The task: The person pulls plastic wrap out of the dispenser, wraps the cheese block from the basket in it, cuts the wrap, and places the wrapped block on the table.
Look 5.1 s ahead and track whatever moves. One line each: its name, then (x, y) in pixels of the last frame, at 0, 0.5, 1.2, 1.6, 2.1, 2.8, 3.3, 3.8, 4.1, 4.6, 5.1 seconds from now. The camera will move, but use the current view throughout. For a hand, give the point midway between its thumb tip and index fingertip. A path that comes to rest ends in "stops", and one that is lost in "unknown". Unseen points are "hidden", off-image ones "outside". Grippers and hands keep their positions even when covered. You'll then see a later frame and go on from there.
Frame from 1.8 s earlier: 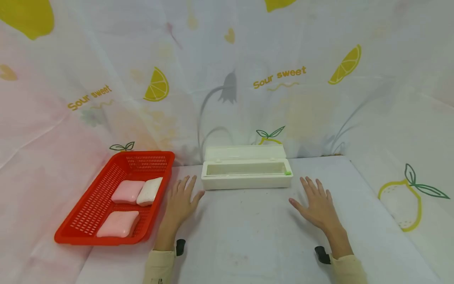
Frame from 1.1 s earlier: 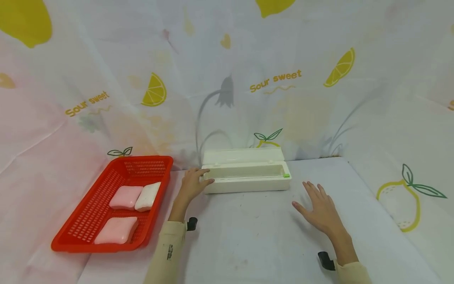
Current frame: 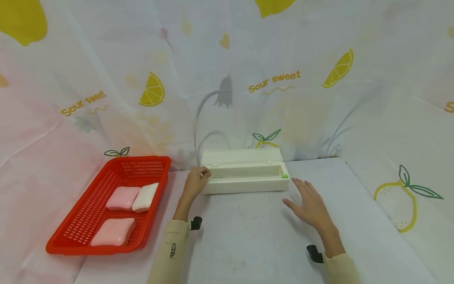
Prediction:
clear plastic wrap sheet: (244, 176) (244, 176) (242, 173) (240, 171) (240, 171) (240, 170) (240, 170) (237, 169) (238, 169) stops
left hand: (207, 174) (206, 169) (208, 160) (208, 159) (208, 159) (208, 160) (207, 161) (201, 162) (201, 161) (202, 157) (201, 152)
right hand: (285, 190) (279, 178) (268, 172) (256, 171) (264, 171) (262, 173) (265, 167) (261, 165) (263, 170) (269, 167) (272, 159)

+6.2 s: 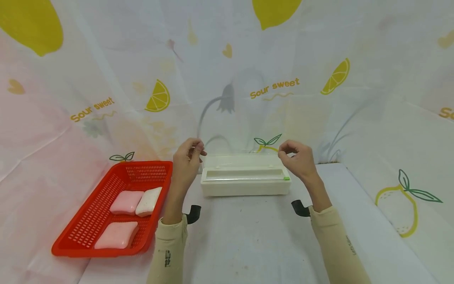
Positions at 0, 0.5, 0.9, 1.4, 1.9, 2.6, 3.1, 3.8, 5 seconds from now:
clear plastic wrap sheet: (243, 163) (244, 160) (244, 158) (244, 156) (245, 156) (244, 173) (245, 198) (247, 216) (247, 228)
left hand: (199, 145) (196, 140) (193, 137) (188, 133) (184, 134) (182, 164) (200, 204) (217, 241) (208, 269)
right hand: (278, 152) (281, 148) (283, 143) (289, 137) (296, 136) (296, 163) (289, 206) (281, 246) (278, 267)

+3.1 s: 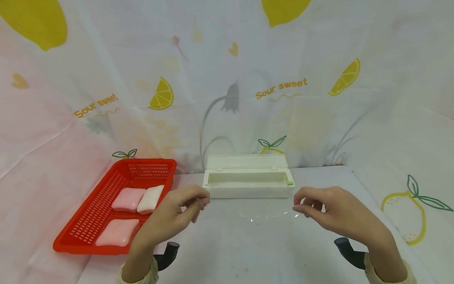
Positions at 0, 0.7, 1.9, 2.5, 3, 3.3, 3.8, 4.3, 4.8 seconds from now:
clear plastic wrap sheet: (250, 202) (250, 219) (250, 231) stops
left hand: (203, 207) (219, 243) (209, 270) (206, 253) (174, 209) (158, 196) (150, 189) (145, 196) (146, 198)
right hand: (294, 211) (285, 251) (280, 271) stops

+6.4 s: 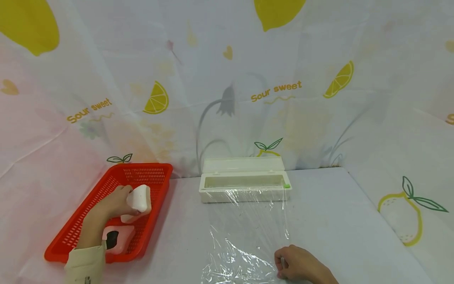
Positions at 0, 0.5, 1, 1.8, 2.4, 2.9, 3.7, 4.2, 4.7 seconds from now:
white cheese block: (140, 199) (135, 200) (146, 200) (179, 204) (208, 209) (229, 220) (249, 231) stops
clear plastic wrap sheet: (247, 236) (247, 236) (247, 236) (247, 236) (248, 237) (251, 236) (261, 230) stops
left hand: (133, 205) (128, 205) (140, 204) (173, 209) (203, 214) (225, 225) (244, 235) stops

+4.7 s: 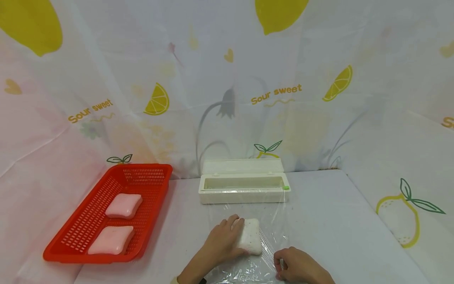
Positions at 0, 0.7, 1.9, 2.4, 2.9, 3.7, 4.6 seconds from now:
clear plastic wrap sheet: (262, 231) (249, 235) (247, 230) (246, 225) stops
left hand: (242, 239) (226, 274) (214, 265) (215, 239) (218, 239) (229, 237) (233, 236)
right hand: (276, 277) (277, 277) (273, 263) (270, 237) (267, 237) (250, 242) (247, 241)

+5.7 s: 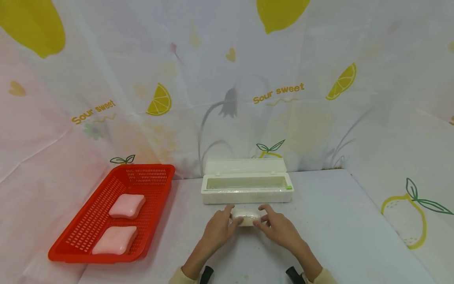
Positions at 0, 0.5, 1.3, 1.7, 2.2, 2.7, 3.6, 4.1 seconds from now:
white cheese block: (246, 216) (247, 208) (246, 204) (246, 204) (246, 203) (248, 202) stops
clear plastic wrap sheet: (247, 211) (247, 204) (246, 201) (247, 200) (247, 200) (251, 199) (255, 200) (256, 200)
left hand: (234, 214) (233, 204) (234, 195) (234, 195) (234, 197) (235, 197) (241, 198) (241, 198)
right hand: (252, 218) (252, 206) (251, 193) (250, 194) (250, 194) (259, 198) (277, 192) (277, 190)

